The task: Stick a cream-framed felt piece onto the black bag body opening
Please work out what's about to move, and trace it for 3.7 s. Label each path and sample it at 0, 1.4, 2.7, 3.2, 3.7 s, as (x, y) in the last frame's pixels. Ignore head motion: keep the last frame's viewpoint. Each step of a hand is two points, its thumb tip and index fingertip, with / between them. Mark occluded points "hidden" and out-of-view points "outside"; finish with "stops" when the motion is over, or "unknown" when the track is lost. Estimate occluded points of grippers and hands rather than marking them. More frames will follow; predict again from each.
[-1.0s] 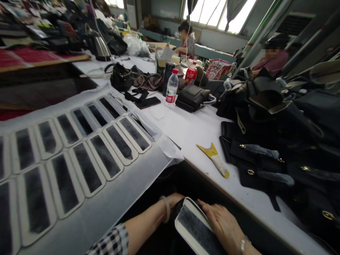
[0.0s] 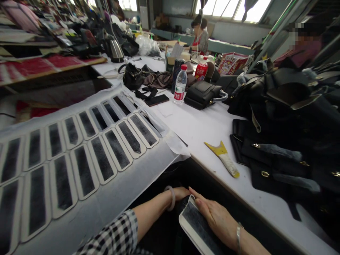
cream-framed felt piece: (201, 229) (222, 250) (223, 247) (222, 246) (226, 249)
black bag body: (194, 241) outside outside outside outside
right hand: (197, 199)/(190, 190) (233, 235)/(219, 218) unknown

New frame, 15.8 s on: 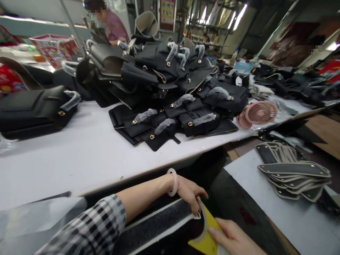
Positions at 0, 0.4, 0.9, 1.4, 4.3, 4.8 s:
cream-framed felt piece: (157, 225) (155, 226) (160, 222) (161, 220) (165, 229) (166, 225)
black bag body: (167, 242) (168, 240) (170, 236) (170, 233) (174, 243) (177, 237)
yellow plastic scraper: (208, 235) (203, 230) (198, 227) (194, 225) (184, 186) (202, 201)
left hand: (194, 221)/(209, 200) (194, 216)/(207, 192) (194, 215)/(207, 189) (193, 211)/(208, 187) (185, 196)/(178, 209) (185, 194)/(184, 186)
right hand: (205, 225)/(208, 239) (200, 218)/(200, 232) (197, 217)/(195, 231) (194, 217)/(192, 231) (176, 187)/(178, 194) (200, 198)/(204, 199)

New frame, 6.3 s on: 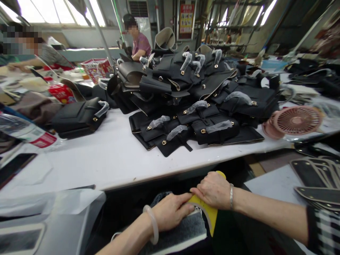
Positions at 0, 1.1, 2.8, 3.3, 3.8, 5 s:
cream-framed felt piece: (175, 234) (164, 239) (171, 215) (144, 235) (136, 241) (131, 240)
black bag body: (183, 247) outside (169, 231) outside outside (136, 233)
yellow plastic scraper: (209, 205) (214, 232) (195, 189) (164, 211) (139, 213) (144, 211)
left hand: (193, 206)/(193, 211) (192, 208)/(197, 214) (89, 240)/(113, 220) (109, 244)/(127, 222) (112, 244)/(125, 225) (114, 243)/(125, 230)
right hand: (191, 189)/(203, 194) (203, 204)/(211, 219) (195, 196)/(194, 180) (152, 210)/(165, 199) (127, 212)/(142, 206) (137, 209)/(151, 213)

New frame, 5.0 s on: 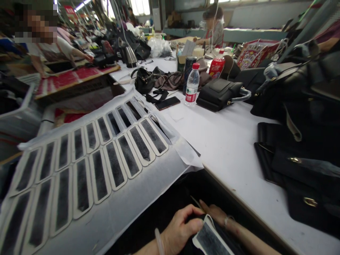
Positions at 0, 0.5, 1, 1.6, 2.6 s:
black bag body: (220, 244) (220, 245) (223, 252) (222, 254) (219, 250)
yellow plastic scraper: (201, 207) (205, 206) (209, 204) (221, 224) (214, 208)

